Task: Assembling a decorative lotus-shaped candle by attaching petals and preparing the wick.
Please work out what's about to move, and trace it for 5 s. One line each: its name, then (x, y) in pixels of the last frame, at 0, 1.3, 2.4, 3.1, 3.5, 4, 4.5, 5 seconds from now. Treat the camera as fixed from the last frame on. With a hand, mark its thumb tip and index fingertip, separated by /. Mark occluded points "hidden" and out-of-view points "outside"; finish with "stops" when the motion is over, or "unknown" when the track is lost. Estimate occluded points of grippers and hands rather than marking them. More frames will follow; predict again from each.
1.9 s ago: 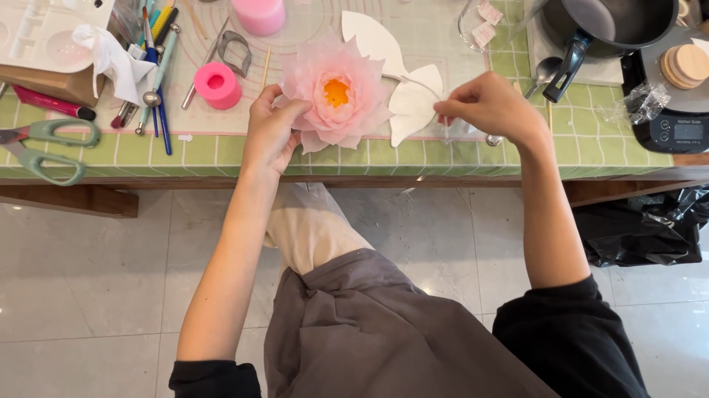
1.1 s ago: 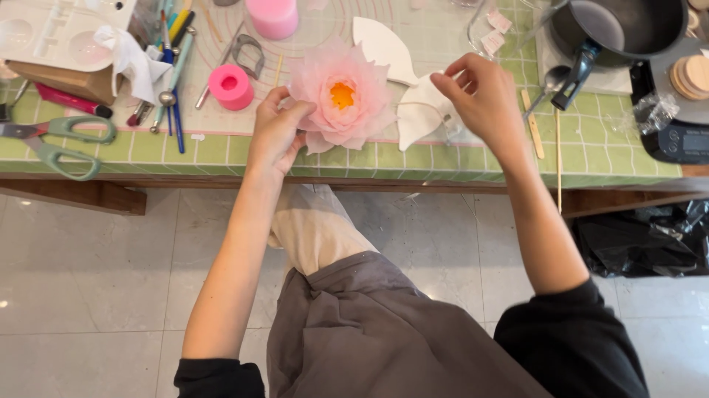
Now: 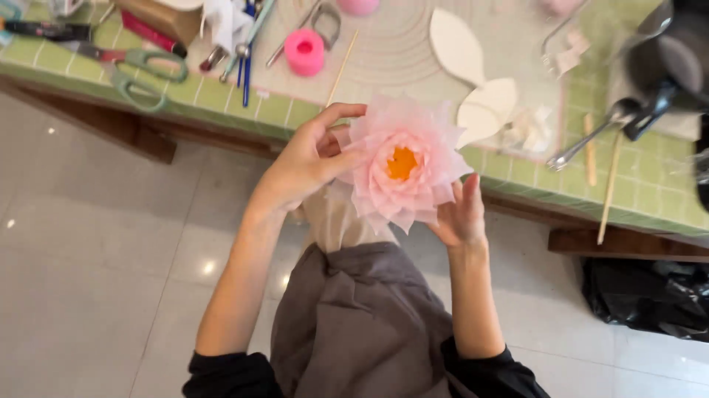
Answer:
pink lotus candle: (402, 163) (386, 200) (390, 199) (402, 219) (422, 241) (421, 241) (428, 242) (433, 242)
left hand: (365, 156)/(368, 116) (379, 238)/(337, 190) (385, 248)/(340, 176) (347, 258)/(334, 171) (360, 282)/(372, 188) (372, 247)/(390, 184) (406, 276)/(412, 200) (425, 287)/(424, 207)
right hand: (480, 177)/(429, 159) (450, 226)/(406, 195) (415, 203)/(395, 191) (411, 239)/(416, 201) (430, 261)/(417, 206) (432, 258)/(420, 208) (436, 262)/(420, 210) (440, 267)/(425, 210)

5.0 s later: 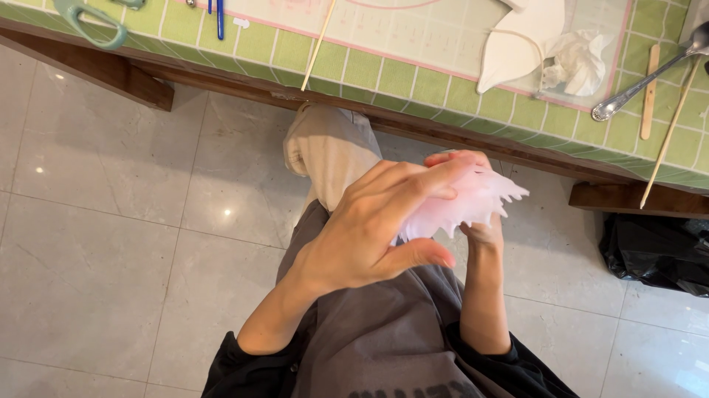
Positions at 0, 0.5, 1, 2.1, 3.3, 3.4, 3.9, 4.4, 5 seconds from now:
pink lotus candle: (463, 201) (472, 203) (482, 211) outside (693, 287) (701, 293) outside outside outside
long bamboo skewer: (669, 134) (669, 134) (669, 134) (669, 134) (669, 134) outside outside outside outside
left hand: (450, 269)/(454, 165) (467, 299)/(468, 188) (463, 243)/(489, 197) (670, 116)/(674, 107) (688, 129)/(705, 119) (699, 168)/outside outside outside outside
right hand: (469, 225)/(454, 155) (470, 226)/(473, 160) (476, 227)/(486, 169) outside (684, 306)/(702, 274) (691, 306)/outside outside outside (691, 279)/outside

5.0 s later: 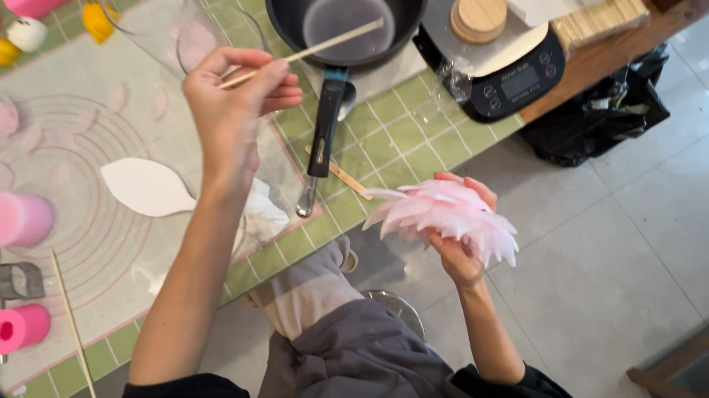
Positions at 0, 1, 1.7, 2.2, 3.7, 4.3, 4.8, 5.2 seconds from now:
pink lotus candle: (445, 218) (442, 225) (458, 272) (462, 279) (465, 304) (461, 298) (475, 268) (474, 271)
long bamboo skewer: (301, 54) (299, 109) (309, 298) (308, 288) (299, 334) (282, 348) (381, 170) (369, 155)
left hand: (277, 60)/(271, 61) (199, 115)/(231, 124) (205, 302)/(246, 285) (215, 289)/(252, 286) (218, 348)/(262, 328) (232, 366)/(262, 353) (373, 208)/(381, 185) (367, 205)/(374, 172)
right hand: (435, 237)/(471, 178) (440, 242)/(464, 189) (451, 293)/(496, 237) (456, 312)/(496, 244) (458, 342)/(500, 267) (457, 338)/(494, 263) (467, 282)/(502, 230) (470, 285)/(502, 230)

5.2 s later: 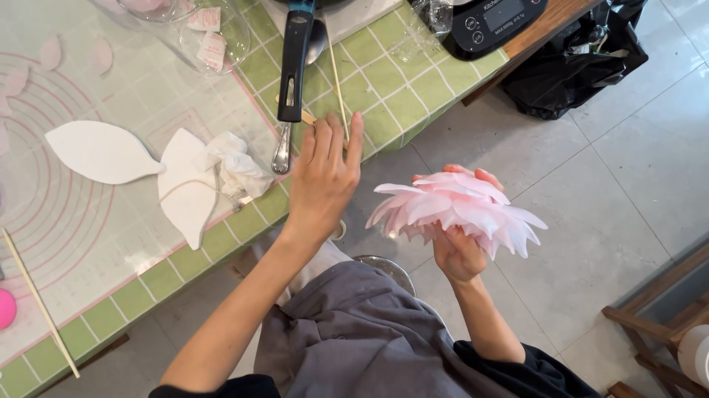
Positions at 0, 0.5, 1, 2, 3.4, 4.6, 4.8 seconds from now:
pink lotus candle: (456, 212) (364, 234) (309, 266) (282, 268) (283, 271) (274, 269) (275, 269)
long bamboo skewer: (339, 94) (285, 94) stops
left hand: (341, 152)/(346, 114) (323, 266)/(316, 246) (256, 302)/(247, 284) (246, 312)/(224, 293) (250, 305)/(230, 301) (214, 300)/(198, 273) (238, 299)/(204, 260)
right hand: (453, 226)/(483, 167) (367, 240)/(376, 187) (323, 272)/(307, 219) (284, 284)/(270, 230) (285, 289)/(274, 232) (302, 259)/(289, 232) (302, 260)/(288, 234)

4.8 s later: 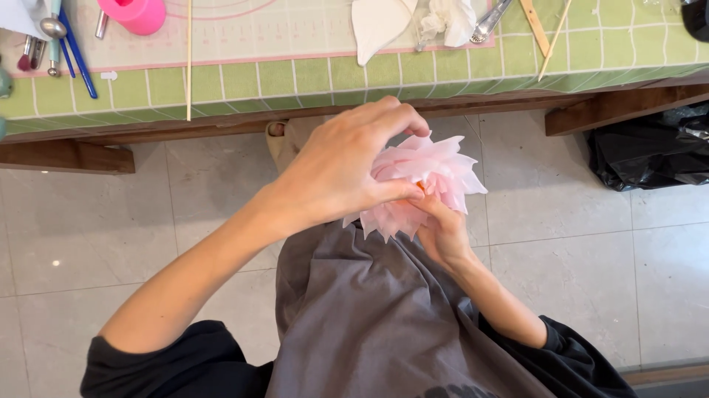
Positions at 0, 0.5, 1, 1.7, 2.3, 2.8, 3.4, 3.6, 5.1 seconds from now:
pink lotus candle: (419, 185) (418, 188) (437, 205) (455, 239) (453, 239) (449, 234) (428, 204) (402, 145) (379, 151)
left hand: (416, 186)/(416, 133) (410, 159)/(417, 136) (403, 217)/(425, 192) (392, 241)/(415, 231) (411, 289)/(444, 269) (432, 283)/(437, 272) (397, 173)/(429, 139) (341, 93)/(369, 70) (328, 73)/(331, 62)
right hand: (421, 195)/(414, 165) (419, 197)/(413, 167) (433, 217)/(443, 164) (466, 225)/(466, 197) (450, 237)/(455, 201) (444, 237)/(447, 202) (445, 219)/(432, 165) (450, 143)/(410, 117) (425, 119)/(372, 112)

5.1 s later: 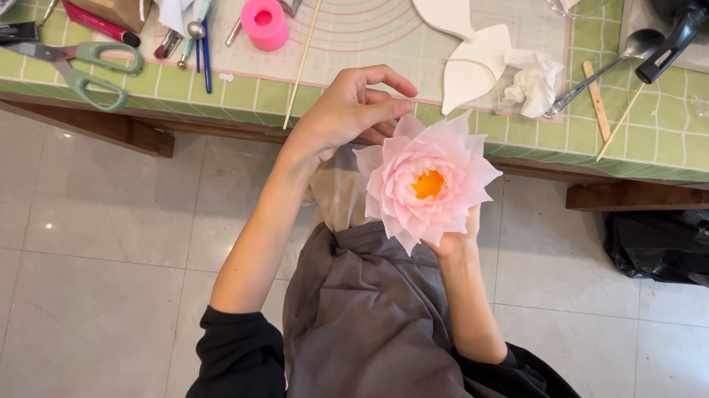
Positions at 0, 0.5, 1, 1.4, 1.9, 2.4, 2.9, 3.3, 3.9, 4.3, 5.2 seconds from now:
pink lotus candle: (427, 182) (437, 205) (471, 263) (463, 260) (469, 270) (464, 267) (455, 268) (416, 232) (399, 210) (409, 210) (412, 210)
left hand: (412, 106)/(413, 96) (420, 144)/(428, 125) (428, 255)/(449, 196) (411, 281)/(435, 217) (410, 262)/(438, 232) (413, 256)/(425, 239) (412, 254)/(425, 239) (402, 205)/(405, 202) (389, 190)/(391, 176) (393, 187)/(395, 175) (401, 184)/(406, 177)
right hand: (476, 164)/(428, 146) (480, 171)/(430, 150) (471, 190)/(416, 167) (500, 231)/(423, 197) (528, 282)/(439, 227) (525, 281)/(434, 232) (487, 256)/(418, 228) (483, 226)/(414, 200) (469, 200)/(405, 178) (463, 192)/(400, 170) (454, 200)/(400, 183)

